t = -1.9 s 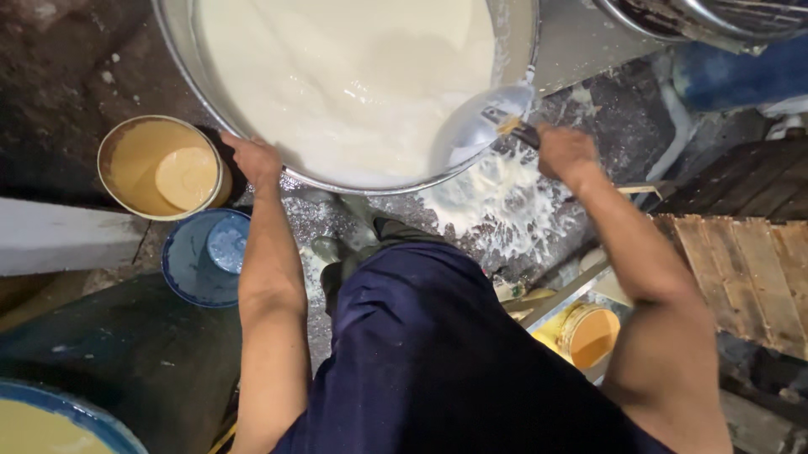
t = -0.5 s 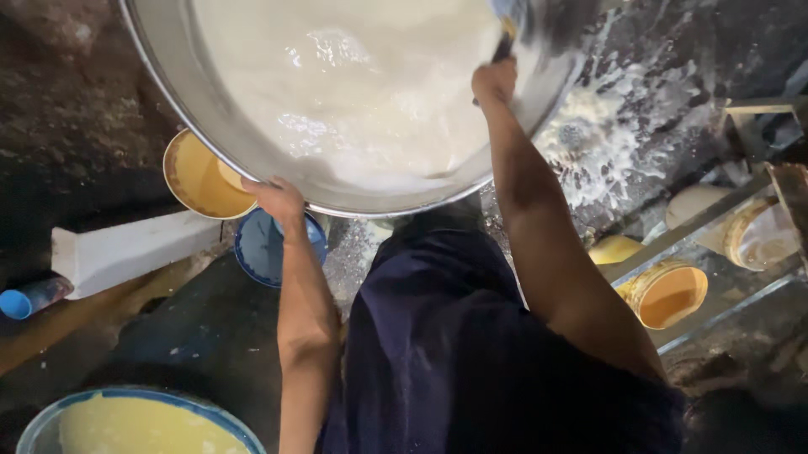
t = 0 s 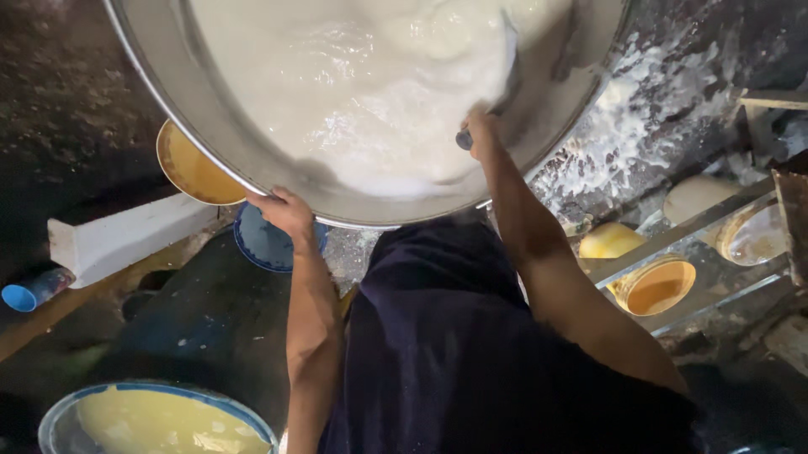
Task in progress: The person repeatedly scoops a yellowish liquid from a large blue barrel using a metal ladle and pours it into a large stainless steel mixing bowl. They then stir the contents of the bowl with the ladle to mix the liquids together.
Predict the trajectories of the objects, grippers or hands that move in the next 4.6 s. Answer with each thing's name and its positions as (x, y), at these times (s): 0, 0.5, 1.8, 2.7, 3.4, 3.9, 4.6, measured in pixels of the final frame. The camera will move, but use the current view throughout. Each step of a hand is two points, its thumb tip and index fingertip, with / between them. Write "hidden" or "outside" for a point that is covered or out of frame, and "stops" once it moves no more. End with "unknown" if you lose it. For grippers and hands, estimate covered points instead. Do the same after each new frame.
wide metal ladle with dark handle: (502, 69) (442, 32) (347, 123) (499, 163) (665, 171) (587, 48) (494, 47)
left hand: (274, 188)/(242, 185) (276, 190)/(244, 185) (281, 182)/(246, 174) (285, 173)/(248, 170) (281, 168)/(243, 166) (280, 178)/(242, 171) (282, 183)/(243, 175)
right hand: (470, 110)/(467, 117) (423, 87)/(429, 90) (387, 157)/(388, 143) (555, 201)/(557, 181) (807, 239)/(807, 230) (605, 74)/(631, 53) (476, 105)/(495, 98)

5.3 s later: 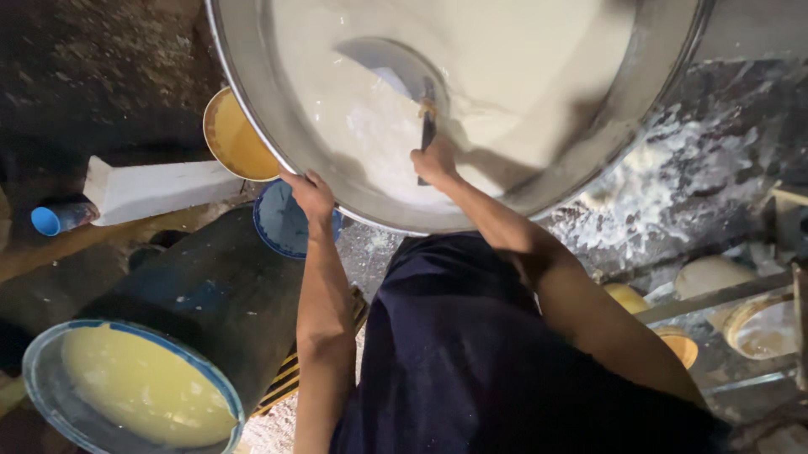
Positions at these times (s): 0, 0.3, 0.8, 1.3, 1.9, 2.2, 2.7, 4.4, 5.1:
wide metal ladle with dark handle: (404, 76) (356, 22) outside (407, 21) (382, 65) (435, 79) (524, 125) hidden (471, 52)
left hand: (309, 173)/(280, 161) (308, 174)/(275, 161) (309, 173)/(279, 162) (309, 172)/(280, 160) (311, 170)/(280, 158) (315, 164)/(281, 152) (317, 158)/(279, 148) (308, 170)/(286, 161) (311, 163)/(284, 153)
right hand: (417, 151)/(428, 142) (423, 124)/(430, 108) outside (372, 29)/(378, 25) (402, 94)/(412, 82) (445, 119)/(454, 105) (536, 172)/(554, 158) unknown

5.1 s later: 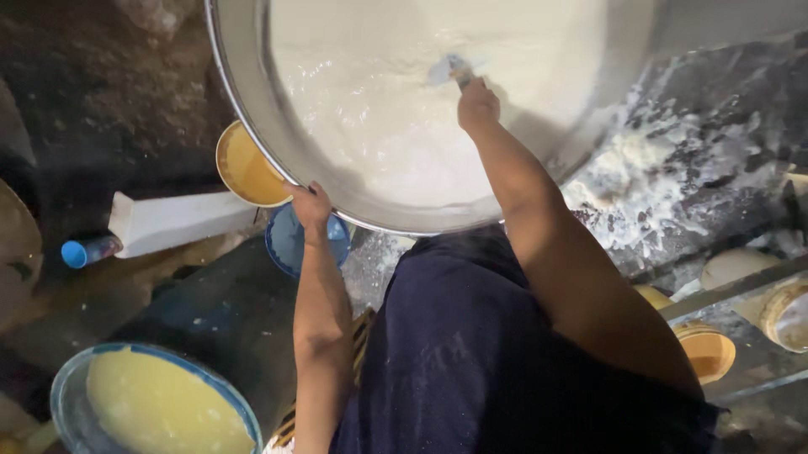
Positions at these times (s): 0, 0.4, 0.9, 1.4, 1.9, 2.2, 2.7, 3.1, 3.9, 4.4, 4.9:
wide metal ladle with dark handle: (456, 68) (520, 101) (498, 31) outside (34, 351) (25, 378) (192, 382) (175, 414) (196, 260) (374, 58) (416, 1)
left hand: (313, 182)/(288, 176) (315, 181)/(289, 171) (320, 180)/(290, 175) (320, 270)/(310, 271) (264, 444)/outside outside outside outside (226, 448)/outside (301, 274)/(280, 270) (331, 176)/(277, 183)
right hand: (469, 98)/(478, 88) (536, 147)/(552, 124) (597, 163)/(601, 130) (369, 119)/(369, 103) (179, 350)/(176, 344) (127, 360)/(121, 356) (214, 370)/(214, 363) (200, 411)/(198, 402) (281, 290)/(284, 287) (437, 132)/(440, 132) (433, 85)/(438, 84)

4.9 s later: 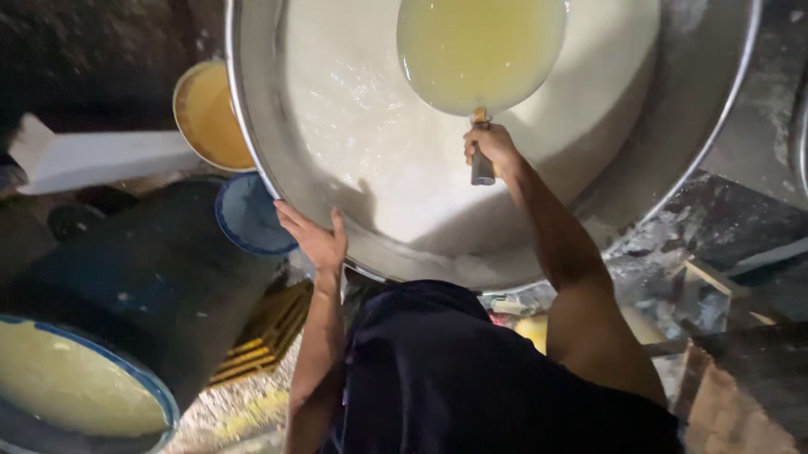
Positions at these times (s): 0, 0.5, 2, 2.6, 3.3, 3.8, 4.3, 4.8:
wide metal ladle with dark handle: (481, 44) (494, 50) outside (19, 308) (91, 384) (66, 305) (354, 102) (470, 57)
left hand: (337, 210)/(276, 203) (330, 202)/(272, 202) (142, 413)/(124, 435) (129, 437)/outside outside (145, 441)/(142, 452) (249, 368)/(238, 405) (287, 307)/(259, 307)
right hand: (466, 137)/(471, 137) (480, 126)/(484, 122) (133, 316)/(127, 305) (106, 322)/(104, 313) (134, 406)/(136, 395) (166, 367)/(171, 361) (419, 204)/(424, 205) (472, 155)/(476, 156)

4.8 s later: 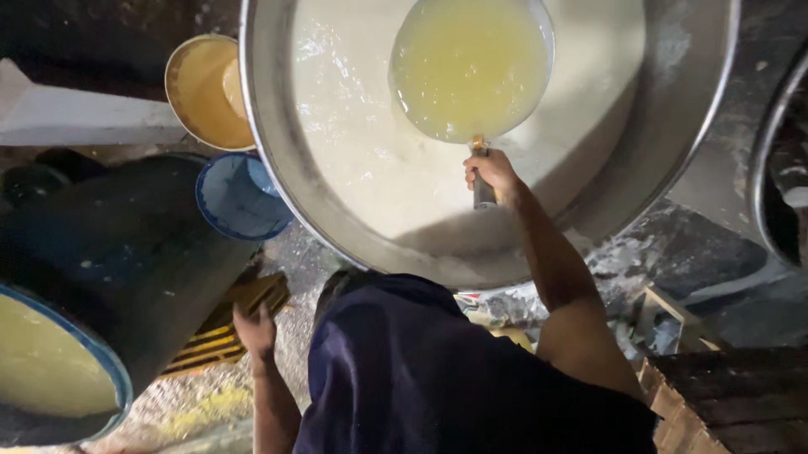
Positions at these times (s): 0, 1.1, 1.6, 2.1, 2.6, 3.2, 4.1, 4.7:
wide metal ladle with dark handle: (473, 69) (581, 75) (771, 67) outside outside (51, 349) (161, 175) (472, 49)
left hand: (265, 294)/(235, 292) (319, 223)/(286, 188) (227, 292)/(204, 283) (89, 409)/(71, 423) (61, 420)/(47, 440) (62, 434)/(54, 441) (83, 409)/(77, 420) (276, 197)/(245, 178)
right hand: (465, 162)/(469, 164) (550, 167)/(554, 167) (631, 139)/(693, 126) (125, 288)/(132, 278) (20, 284)/(10, 276) (96, 363)/(100, 352) (261, 269)/(267, 271) (458, 137)/(461, 138)

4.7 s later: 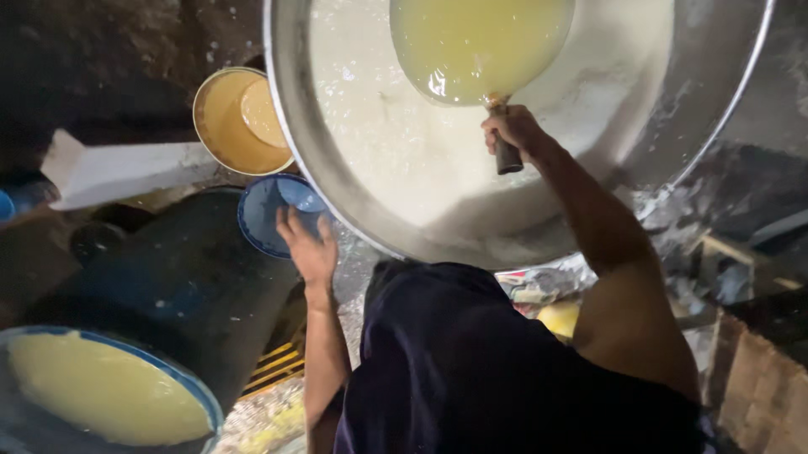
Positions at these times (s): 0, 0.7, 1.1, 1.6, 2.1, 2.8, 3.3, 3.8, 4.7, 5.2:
wide metal ladle with dark handle: (482, 35) (512, 44) (615, 57) (769, 124) (456, 110) (524, 51) (506, 73) (494, 51) (480, 111) (534, 136)
left hand: (322, 219)/(290, 206) (334, 176)/(297, 175) (335, 174)/(299, 171) (334, 176)/(299, 165) (332, 178)/(309, 166) (326, 177)/(309, 169) (323, 176)/(302, 168) stops
right hand: (483, 125)/(486, 126) (495, 101)/(500, 99) (568, 121)/(573, 119) (683, 153)/(706, 146) (480, 205)/(491, 207) (502, 69)/(514, 65) (493, 16)/(501, 30) (485, 70)/(491, 66) (523, 163)/(534, 150) (571, 179)/(584, 170)

